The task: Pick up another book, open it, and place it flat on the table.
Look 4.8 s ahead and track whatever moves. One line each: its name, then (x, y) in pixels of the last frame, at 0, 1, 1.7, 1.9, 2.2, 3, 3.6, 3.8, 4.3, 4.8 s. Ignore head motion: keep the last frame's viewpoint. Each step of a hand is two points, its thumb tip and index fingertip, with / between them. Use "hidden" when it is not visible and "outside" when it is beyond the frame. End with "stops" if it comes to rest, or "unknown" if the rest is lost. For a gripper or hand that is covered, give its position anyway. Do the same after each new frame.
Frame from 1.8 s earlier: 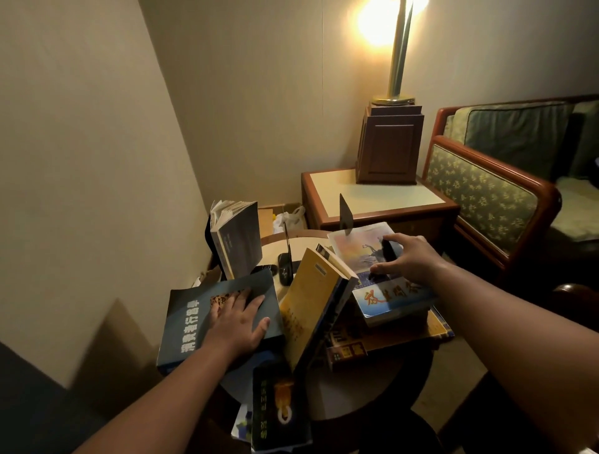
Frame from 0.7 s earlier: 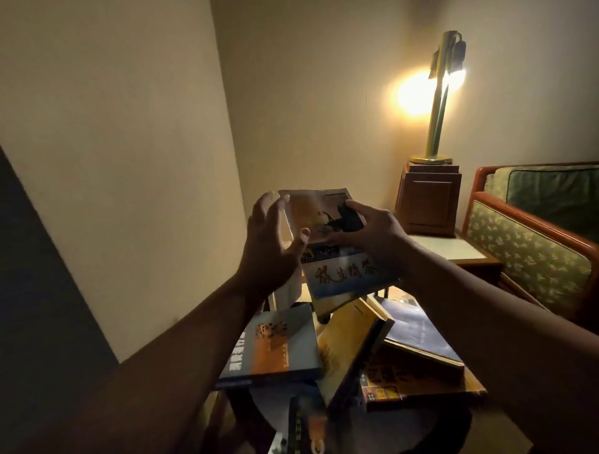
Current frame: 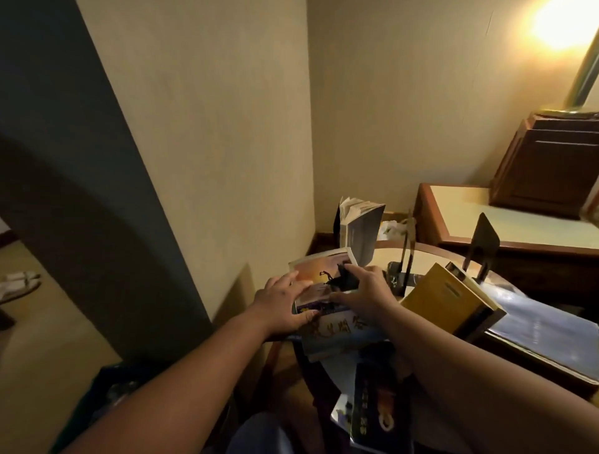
blue illustrated paperback book: (332, 304) (351, 309) (348, 307) (341, 306) (338, 306) (336, 308) stops
left hand: (315, 311)/(310, 278) (342, 290)/(331, 270) (332, 323)/(329, 307) (323, 319)/(323, 303) (302, 313)/(305, 291) (319, 318)/(315, 299) (309, 324)/(307, 308) (310, 323)/(307, 307) (326, 319)/(322, 296) (351, 315)/(340, 306)
right hand: (330, 296)/(345, 263) (381, 289)/(376, 259) (375, 321)/(383, 300) (347, 329)/(343, 307) (316, 320)/(317, 310) (356, 298)/(350, 279) (351, 323)/(337, 308) (338, 317)/(338, 308) (367, 303)/(367, 275) (376, 324)/(373, 298)

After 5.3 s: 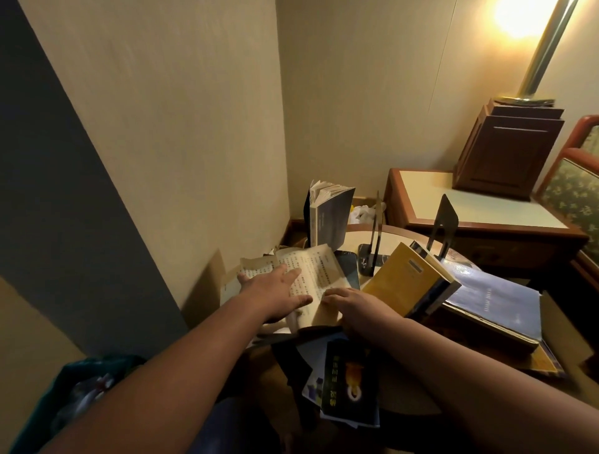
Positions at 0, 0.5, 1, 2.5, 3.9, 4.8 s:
left hand: (310, 295)/(297, 265) (313, 307)/(300, 266) (307, 308)/(301, 268) (312, 309)/(301, 269) (269, 283)/(274, 271) (269, 298)/(275, 282)
right hand: (339, 316)/(318, 293) (338, 321)/(330, 298) (300, 280)/(309, 256) (304, 286)/(313, 259) (315, 311)/(320, 279) (317, 314)/(306, 299)

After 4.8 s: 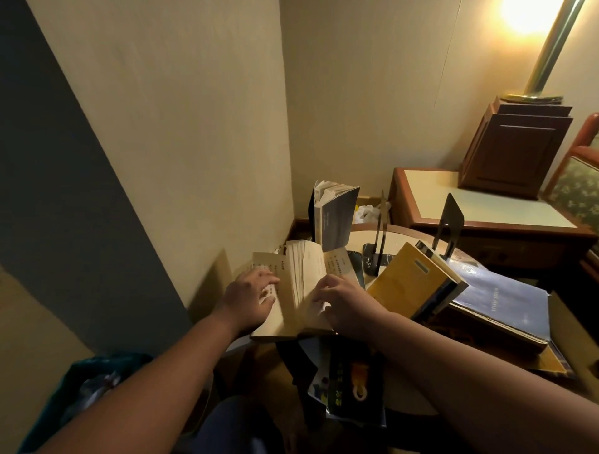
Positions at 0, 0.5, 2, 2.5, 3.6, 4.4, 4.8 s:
left hand: (273, 298)/(278, 281) (275, 306)/(272, 290) (316, 322)/(309, 266) (315, 314)/(309, 265) stops
right hand: (321, 313)/(309, 299) (288, 310)/(299, 285) (341, 317)/(323, 286) (311, 305)/(319, 276) (318, 329)/(325, 289) (306, 273)/(319, 250) (318, 308)/(328, 277)

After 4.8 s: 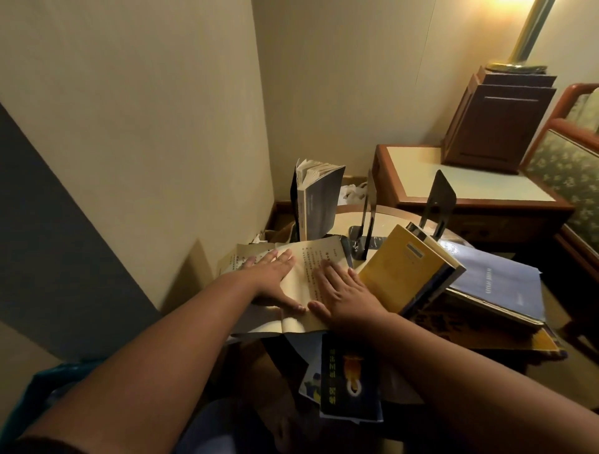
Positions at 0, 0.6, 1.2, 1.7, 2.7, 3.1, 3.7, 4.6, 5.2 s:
blue illustrated paperback book: (285, 288) (274, 284) (269, 286) (284, 288) (275, 283) (272, 284) (277, 284) (283, 286) (283, 288)
left hand: (304, 308)/(294, 253) (255, 293)/(235, 255) (229, 282)/(241, 262) (272, 274)/(274, 252) (253, 304)/(250, 278) (255, 305)/(249, 279) (290, 298)/(284, 257) (300, 309)/(292, 256) (300, 307)/(291, 254)
right hand: (308, 301)/(317, 265) (302, 301)/(309, 264) (297, 302)/(305, 264) (292, 272)/(289, 255) (287, 295)/(280, 276) (277, 293)/(283, 264) (323, 287)/(327, 250) (321, 307)/(308, 280) (292, 270)/(304, 237)

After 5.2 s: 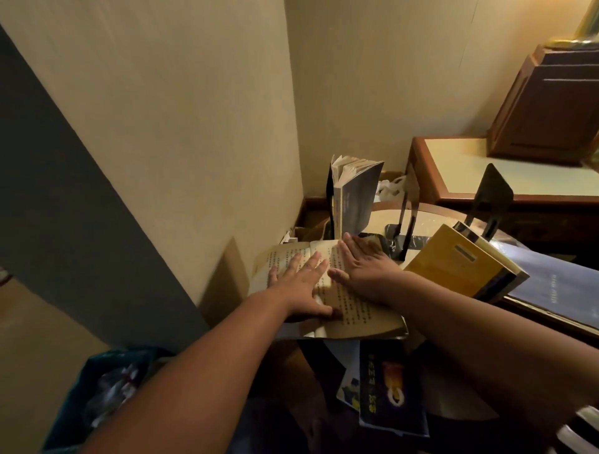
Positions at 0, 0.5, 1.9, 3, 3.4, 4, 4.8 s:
blue illustrated paperback book: (318, 290) (319, 289) (315, 291) (315, 290) (350, 289) (341, 272) (305, 285)
left hand: (336, 311)/(326, 256) (339, 314)/(324, 257) (310, 291)/(293, 258) (287, 268)/(284, 228) (324, 251)/(329, 227) (334, 307)/(341, 282) (283, 282)/(273, 257)
right hand: (328, 272)/(340, 238) (367, 357)/(354, 301) (346, 319)/(342, 278) (325, 289)/(318, 248) (345, 252)/(336, 233) (351, 307)/(366, 277) (306, 294)/(311, 255)

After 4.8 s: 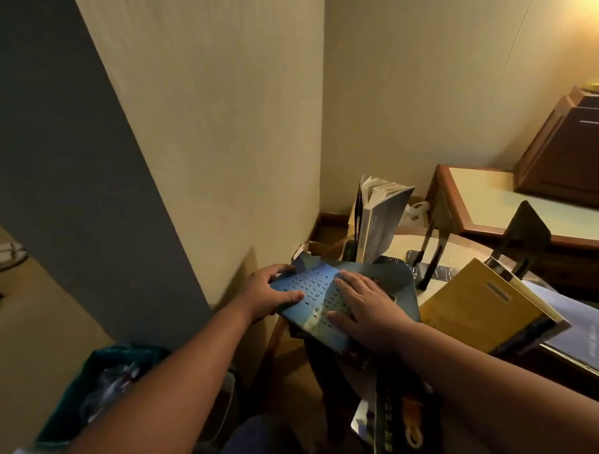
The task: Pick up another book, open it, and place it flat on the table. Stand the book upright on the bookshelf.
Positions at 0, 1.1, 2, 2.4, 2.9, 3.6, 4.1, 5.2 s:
blue illustrated paperback book: (326, 302) (308, 230) (431, 183) (380, 195) (387, 207) (367, 211) (373, 211) (380, 222)
yellow book: (482, 311) (482, 311) (482, 311) (482, 311) (482, 311) (482, 311) (482, 311) (467, 329)
left hand: (305, 296)/(295, 270) (293, 215)/(299, 169) (420, 156)/(430, 119) (373, 179)/(378, 149) (379, 189)/(387, 165) (368, 233)/(375, 176) (373, 233)/(378, 177) (372, 241)/(378, 181)
right hand: (328, 312)/(335, 272) (356, 314)/(354, 281) (357, 308)/(360, 276) (356, 303)/(360, 273) (385, 232)/(391, 218) (365, 220)/(372, 211) (366, 227)/(372, 215) (477, 302)/(488, 271)

